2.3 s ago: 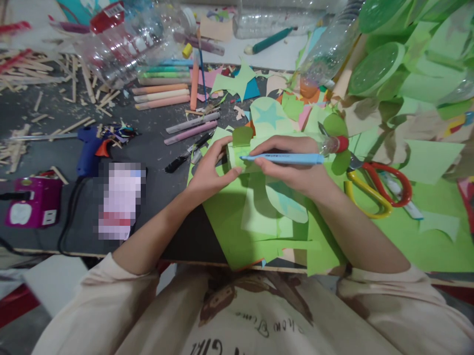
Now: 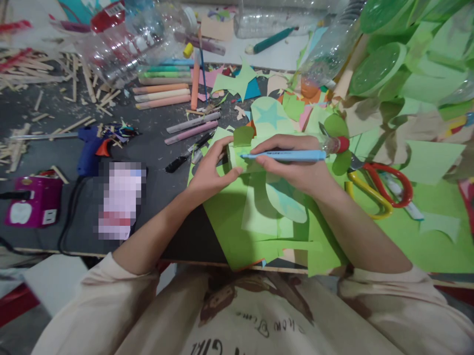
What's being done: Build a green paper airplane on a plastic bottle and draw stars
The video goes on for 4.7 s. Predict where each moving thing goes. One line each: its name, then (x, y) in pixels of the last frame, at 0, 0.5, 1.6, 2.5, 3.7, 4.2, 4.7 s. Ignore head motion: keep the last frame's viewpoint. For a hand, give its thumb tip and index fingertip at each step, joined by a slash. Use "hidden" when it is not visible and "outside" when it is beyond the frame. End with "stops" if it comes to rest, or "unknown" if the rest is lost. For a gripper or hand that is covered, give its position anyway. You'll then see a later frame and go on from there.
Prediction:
right hand: (251, 159)/(250, 165) (253, 157)/(252, 162) (253, 157)/(255, 164) (256, 154)/(259, 163) (254, 157)/(258, 165) (250, 161)/(255, 170) (251, 163)/(256, 172)

